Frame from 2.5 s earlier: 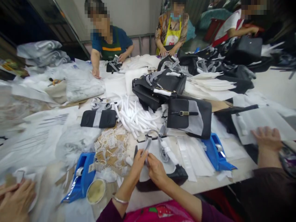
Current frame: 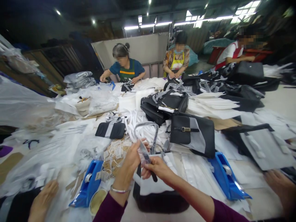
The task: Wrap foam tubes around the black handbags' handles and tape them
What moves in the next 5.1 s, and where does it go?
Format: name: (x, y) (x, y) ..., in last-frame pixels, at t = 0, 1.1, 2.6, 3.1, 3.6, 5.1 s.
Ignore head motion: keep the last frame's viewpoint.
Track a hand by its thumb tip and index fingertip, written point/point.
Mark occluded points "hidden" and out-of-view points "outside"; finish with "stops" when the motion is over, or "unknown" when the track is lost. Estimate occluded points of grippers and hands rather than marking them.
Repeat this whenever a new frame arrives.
black handbag with white foam sheet: (160, 190) (165, 199) hidden (138, 189) (154, 189) (157, 180)
left hand: (143, 142)/(146, 141) (152, 154)/(153, 153) unknown
right hand: (143, 165)/(143, 169) (157, 158)/(153, 160) unknown

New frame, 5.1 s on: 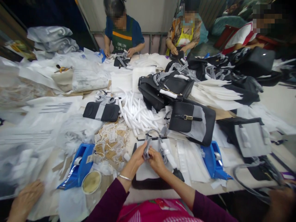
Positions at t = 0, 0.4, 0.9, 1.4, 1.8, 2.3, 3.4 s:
white foam tube: (127, 157) (127, 157) (127, 157) (131, 162) (131, 160) (142, 180) (146, 153)
left hand: (149, 142)/(152, 148) (146, 140)/(152, 147) (148, 143)/(146, 143) (129, 159)/(127, 161) (135, 163)/(134, 159) (141, 180)/(146, 176) (146, 155)/(145, 152)
right hand: (149, 161)/(146, 159) (145, 157)/(145, 155) stops

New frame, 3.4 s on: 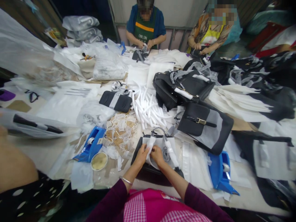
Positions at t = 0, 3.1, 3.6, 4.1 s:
black handbag with white foam sheet: (156, 160) (157, 167) stops
white foam tube: (150, 146) (144, 150) hidden hidden
right hand: (151, 152)/(149, 152) (127, 136)/(128, 136) (125, 139)/(117, 136) (124, 139)/(117, 138)

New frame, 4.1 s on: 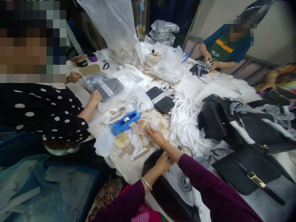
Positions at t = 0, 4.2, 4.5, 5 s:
black handbag with white foam sheet: (172, 185) hidden (177, 182) (179, 184)
brown paper hang tag: hidden (159, 137) (192, 164) (180, 166)
right hand: (152, 134)/(147, 129) (165, 143)/(163, 146) (195, 170)/(196, 176) (182, 174)/(182, 171)

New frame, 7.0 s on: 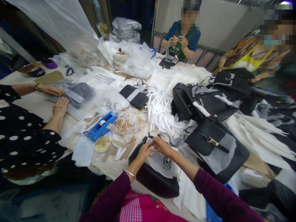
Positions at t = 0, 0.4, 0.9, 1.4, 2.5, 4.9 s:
right hand: (156, 147)/(154, 146) (154, 147)/(152, 143) (154, 146)/(151, 148) (152, 149)/(148, 148) (188, 185)/(184, 188) (154, 149)/(155, 150)

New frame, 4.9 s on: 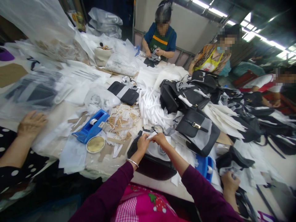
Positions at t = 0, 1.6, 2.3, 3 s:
black handbag with white foam sheet: (154, 157) (156, 151) stops
left hand: (151, 139)/(150, 138) (144, 136)/(143, 133) (141, 141)/(141, 141) (144, 137)/(145, 136)
right hand: (151, 140)/(153, 141) (163, 140)/(164, 132) (174, 149)/(171, 148) (171, 154)/(171, 146)

